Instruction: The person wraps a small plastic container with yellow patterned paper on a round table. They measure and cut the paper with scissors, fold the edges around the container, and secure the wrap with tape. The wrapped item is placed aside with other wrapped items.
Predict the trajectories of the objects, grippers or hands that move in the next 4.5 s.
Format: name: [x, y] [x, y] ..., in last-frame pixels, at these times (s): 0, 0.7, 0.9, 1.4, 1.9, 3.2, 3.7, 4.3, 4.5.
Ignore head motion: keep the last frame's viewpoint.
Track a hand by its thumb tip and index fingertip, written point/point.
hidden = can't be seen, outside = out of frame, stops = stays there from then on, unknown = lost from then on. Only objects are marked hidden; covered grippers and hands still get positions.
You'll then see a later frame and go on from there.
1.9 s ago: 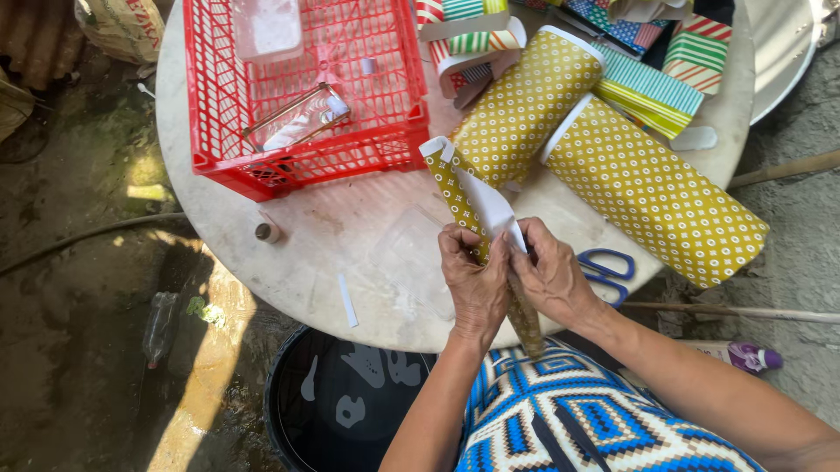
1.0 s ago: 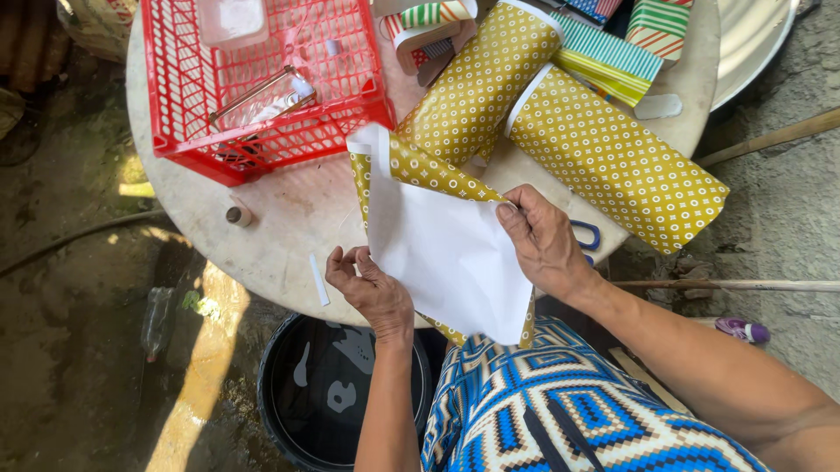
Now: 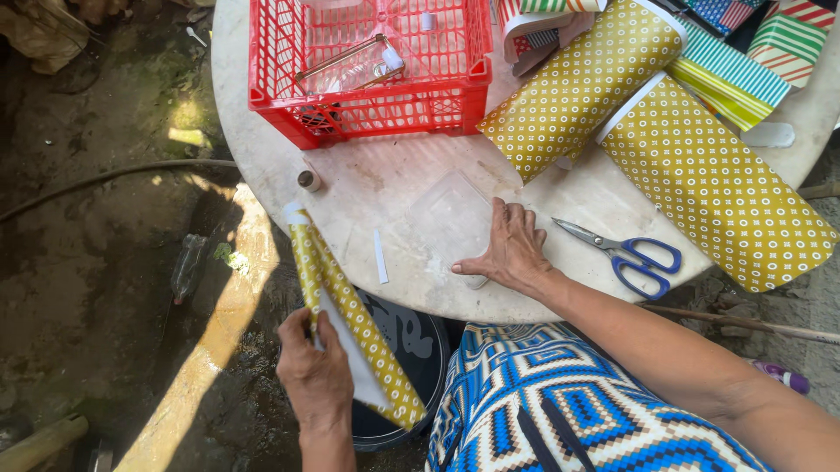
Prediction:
yellow patterned wrapping paper sheet: [352, 321] [399, 267] [428, 266] [435, 264] [421, 254] [456, 260] [485, 266] [472, 280] [473, 272]
clear plastic container: [454, 226] [459, 219] [467, 204] [460, 235] [436, 262] [491, 302] [526, 319] [531, 282] [531, 280]
left hand: [323, 316]/[307, 313] [376, 255]/[366, 254] [398, 250]/[389, 252] [394, 248]/[389, 255] [399, 241]/[404, 246] [427, 221]/[422, 221] [448, 260]/[445, 237] [496, 334]/[467, 245] [479, 325]/[445, 239]
right hand: [454, 273]/[498, 200] [466, 245]/[493, 208] [492, 223]/[469, 226] [469, 249]/[481, 234] [454, 258]/[446, 245] [501, 307]/[483, 278] [545, 325]/[519, 292] [551, 261]/[536, 264] [544, 261]/[534, 265]

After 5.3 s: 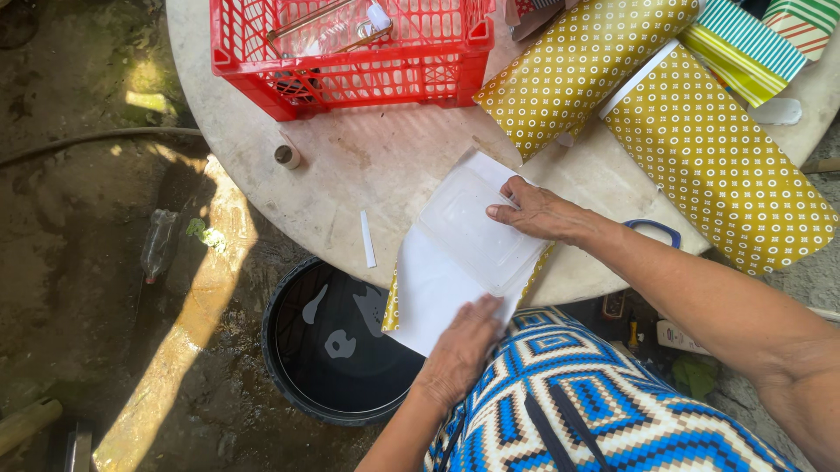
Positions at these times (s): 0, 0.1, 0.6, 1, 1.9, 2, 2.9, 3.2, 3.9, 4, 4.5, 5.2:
yellow patterned wrapping paper sheet: [466, 256] [471, 259] [474, 262] [492, 247] [497, 251] [494, 249] [488, 255] [484, 252] [483, 250] [481, 252] [473, 259] [476, 264]
clear plastic container: [480, 229] [482, 235] [467, 249] [467, 226] [499, 243] [497, 240] hidden hidden hidden hidden hidden hidden
left hand: [498, 343]/[497, 315] [509, 354]/[515, 329] [409, 345]/[434, 316] [453, 248]/[455, 245] [469, 254]/[456, 237] [465, 254]/[456, 234] [461, 246]/[435, 227] [457, 243]/[412, 194] [457, 259]/[462, 243] [467, 269]/[470, 248] [469, 302]/[483, 265] [481, 300]/[475, 260]
right hand: [489, 210]/[505, 193] [485, 216]/[501, 195] [479, 239]/[487, 210] [478, 242]/[492, 218] [526, 277]/[541, 273] [528, 267]/[543, 263] [537, 232]/[524, 216] [532, 232]/[521, 219] [500, 253]/[487, 219] [500, 252]/[485, 220] [503, 248]/[483, 234] [517, 251]/[496, 234]

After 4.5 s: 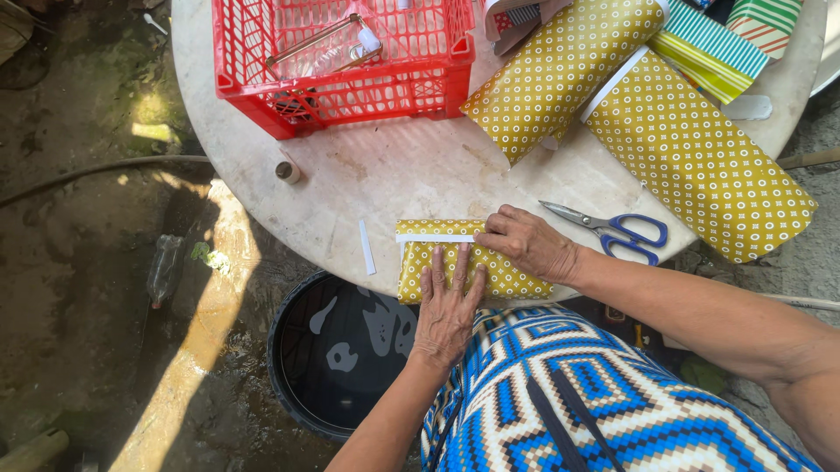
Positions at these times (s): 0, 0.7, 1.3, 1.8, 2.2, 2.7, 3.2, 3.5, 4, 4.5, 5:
yellow patterned wrapping paper sheet: [470, 261] [473, 265] [467, 242] [459, 237] [456, 229] [457, 223] [461, 233] [443, 222] [443, 228] [457, 224] [466, 231]
small roll of tape: [289, 172] [289, 172] [289, 172] [289, 172] [289, 172] [289, 172] [289, 172] [289, 172] [306, 170] [424, 147] [456, 159]
left hand: [468, 303]/[480, 266] [480, 301]/[472, 261] [479, 275]/[462, 234] [479, 267]/[462, 228] [478, 247]/[459, 217] [434, 161]/[429, 152] [467, 169]/[442, 156] [469, 170]/[434, 150] [455, 169]/[436, 158] [446, 165]/[412, 158] [468, 164]/[460, 157]
right hand: [497, 249]/[477, 236] [511, 251]/[490, 235] [517, 213]/[510, 207] [513, 220]/[492, 201] [486, 246]/[463, 214] [490, 231]/[465, 213] [350, 173]/[328, 162] [288, 147]/[309, 142] [298, 146]/[309, 148] [417, 132]/[422, 135] [448, 130]/[453, 134]

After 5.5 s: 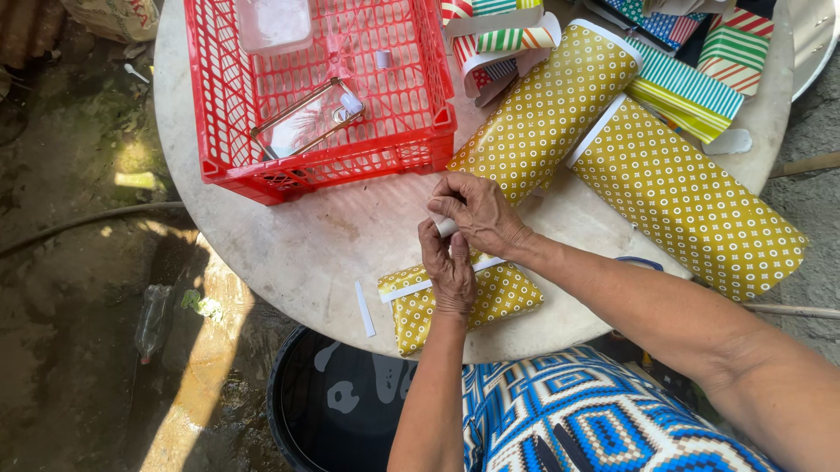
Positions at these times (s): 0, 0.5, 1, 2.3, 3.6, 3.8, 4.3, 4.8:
yellow patterned wrapping paper sheet: [459, 299] [462, 291] [461, 298] [462, 283] stops
small roll of tape: [445, 226] [457, 217] [447, 206] [431, 192] [454, 193] stops
blue-handled scissors: [630, 265] [630, 265] [630, 265] [604, 273] [571, 222] [568, 222] [549, 217] [545, 222]
left hand: [452, 233]/[450, 219] [457, 226]/[457, 220] [436, 223]/[441, 207] [471, 230]/[429, 192] [484, 239]/[453, 190] stops
right hand: [433, 205]/[440, 208] [453, 169]/[459, 176] [468, 252]/[461, 230] [623, 301]/[625, 271] [581, 261]/[599, 227] [577, 260]/[591, 225] [561, 251]/[572, 219] [562, 257]/[569, 230]

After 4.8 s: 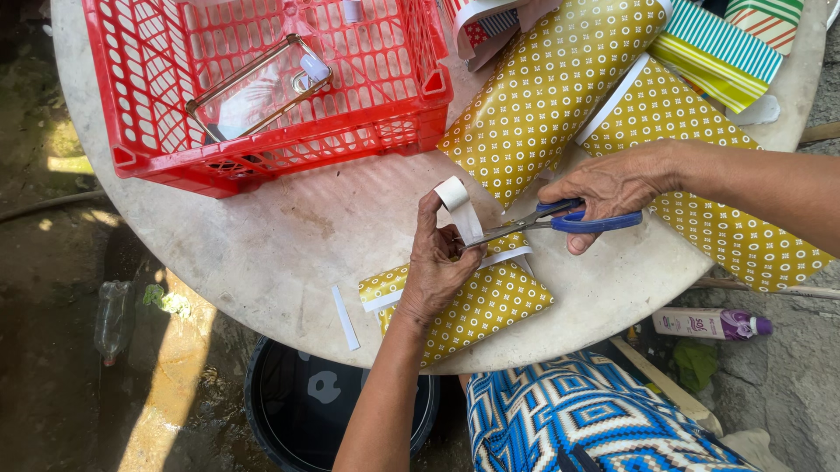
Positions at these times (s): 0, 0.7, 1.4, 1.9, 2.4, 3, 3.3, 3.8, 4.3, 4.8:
small roll of tape: [451, 193] [440, 180] [419, 189] [418, 188] [401, 197] [404, 185] [414, 203] [397, 243] stops
blue-handled scissors: [551, 222] [570, 243] [611, 255] stops
small cut piece of clear tape: hidden [475, 252] [477, 243] [474, 246] [490, 253] [475, 319] [475, 320] [469, 298] [471, 290] [459, 277]
left hand: [481, 249]/[447, 187] [482, 251]/[437, 184] [484, 245]/[423, 189] [482, 247]/[423, 190] [463, 240]/[406, 195] [450, 231]/[405, 193] [448, 266]/[414, 214] [449, 281]/[401, 247] stops
right hand: [572, 262]/[576, 225] [592, 283]/[598, 238] [574, 268]/[566, 244] [483, 242]/[477, 240] [500, 248]/[499, 246] [490, 339]/[483, 318] [491, 337]/[487, 317] [490, 337]/[478, 304] [472, 293]/[477, 282] [462, 276]/[467, 265]

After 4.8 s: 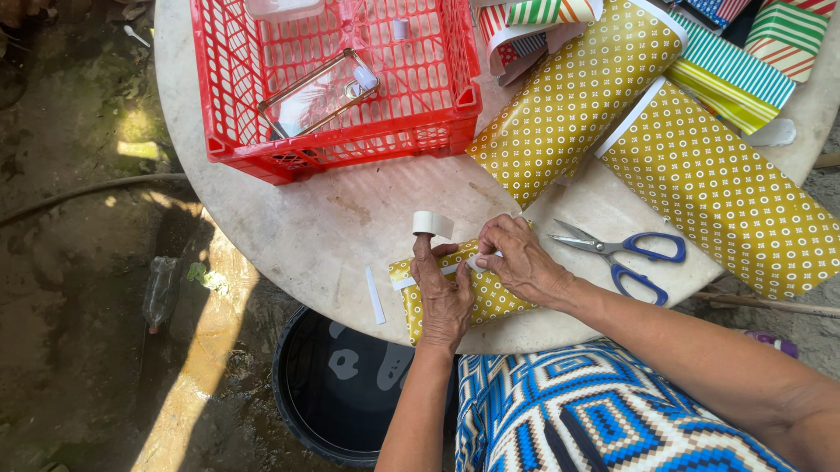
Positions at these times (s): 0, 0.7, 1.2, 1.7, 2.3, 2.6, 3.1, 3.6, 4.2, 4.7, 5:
yellow patterned wrapping paper sheet: [467, 278] [467, 286] [465, 296] [493, 275] [513, 275] [679, 138] [678, 103] [675, 113] stops
small roll of tape: [425, 223] [415, 228] [287, 291] [370, 284] [399, 248] [395, 233] [415, 201] [421, 204] [414, 231] [419, 234] [451, 256]
left hand: [464, 268]/[426, 225] [459, 262]/[412, 230] [350, 300]/[291, 290] [418, 301]/[372, 279] [473, 275]/[405, 244] [424, 248]/[400, 233] [425, 213]/[415, 207] [410, 221]/[425, 204] [413, 251]/[422, 223] [422, 263]/[401, 243] [478, 275]/[437, 247]
right hand: [481, 262]/[486, 252] [480, 289]/[475, 231] [504, 331]/[453, 269] [535, 255]/[484, 268] [548, 288]/[529, 239] [710, 160]/[693, 121] [708, 90]/[701, 72] [513, 208]/[511, 184] [439, 239]/[438, 222] [446, 241]/[452, 230] [480, 253]/[454, 238]

